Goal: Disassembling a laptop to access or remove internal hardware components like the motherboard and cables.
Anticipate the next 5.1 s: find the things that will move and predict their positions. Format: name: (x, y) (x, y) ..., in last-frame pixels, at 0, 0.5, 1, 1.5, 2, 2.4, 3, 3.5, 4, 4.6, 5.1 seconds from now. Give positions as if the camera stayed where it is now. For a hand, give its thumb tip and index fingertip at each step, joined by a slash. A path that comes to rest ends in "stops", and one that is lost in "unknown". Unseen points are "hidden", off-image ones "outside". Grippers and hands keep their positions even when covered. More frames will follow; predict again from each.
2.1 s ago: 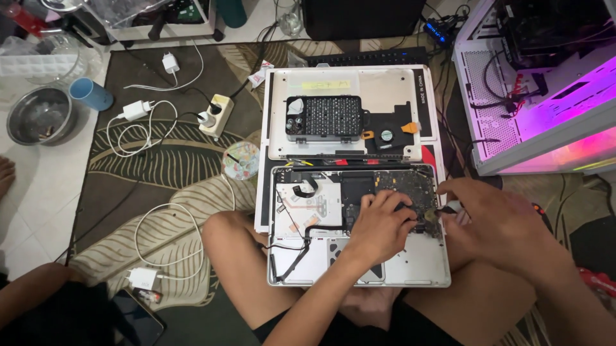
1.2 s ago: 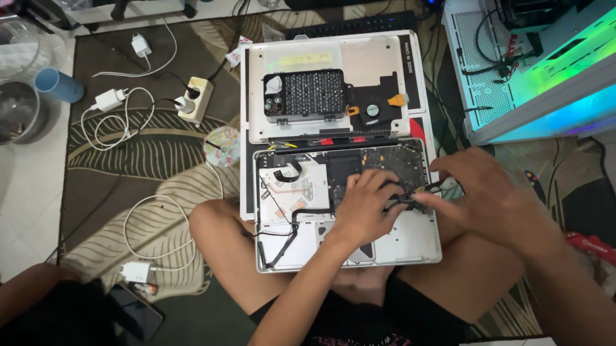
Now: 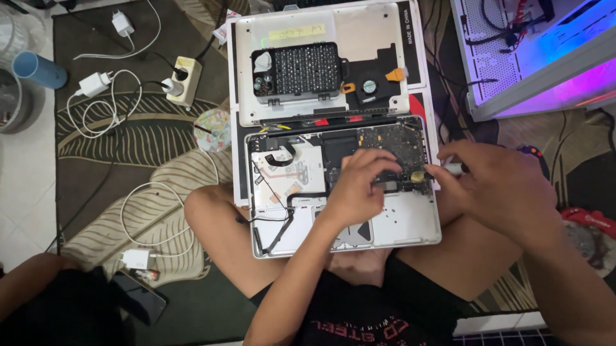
precision screwdriver with silver-black handle and yellowish collar: (438, 172) (437, 178) (451, 200) (453, 183) (450, 177) (469, 174) (467, 186) (454, 182) (453, 183) (451, 181) (443, 180)
left hand: (366, 189)/(395, 171) (367, 163)/(376, 149) (399, 220)/(393, 204) (399, 222)/(394, 210) (393, 193)/(393, 186) (397, 183)/(398, 180) (400, 179)/(398, 172) (387, 185)/(399, 179) (387, 186)/(399, 180) (384, 185)/(400, 182) (381, 187)/(399, 182)
right hand: (437, 172)/(448, 155) (436, 178)/(450, 171) (456, 199)/(463, 189) (463, 180)/(473, 170) (459, 175)/(471, 166) (487, 171)/(495, 167) (484, 183)/(488, 179) (464, 174)/(475, 176) (464, 175)/(474, 173) (462, 173)/(472, 171) (445, 171)/(456, 164)

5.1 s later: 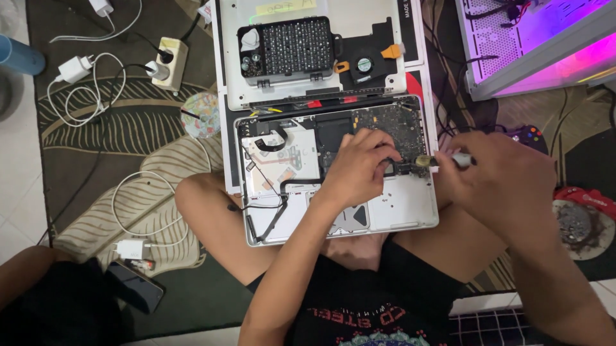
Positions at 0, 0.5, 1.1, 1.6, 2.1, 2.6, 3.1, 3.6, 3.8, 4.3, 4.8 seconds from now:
precision screwdriver with silver-black handle and yellowish collar: (442, 161) (426, 157) (434, 161) (436, 159) (438, 160) (437, 160) (435, 159) (437, 160) (437, 160) (433, 161) (431, 159)
right hand: (444, 151)/(456, 143) (431, 146)/(448, 140) (434, 161)/(441, 138) (435, 150)/(449, 140) (442, 150)/(455, 145) (439, 152)/(453, 144) (435, 143)/(454, 143) (437, 144)/(455, 143) (436, 144)/(454, 143) (432, 161)/(442, 142) (432, 156)/(446, 138)

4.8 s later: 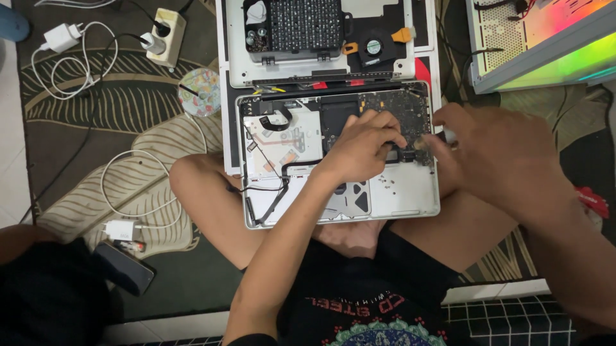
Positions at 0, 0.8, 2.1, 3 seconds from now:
right hand: (437, 137)/(452, 119) (435, 149)/(437, 116) (438, 138)/(452, 118) (442, 147)/(447, 122)

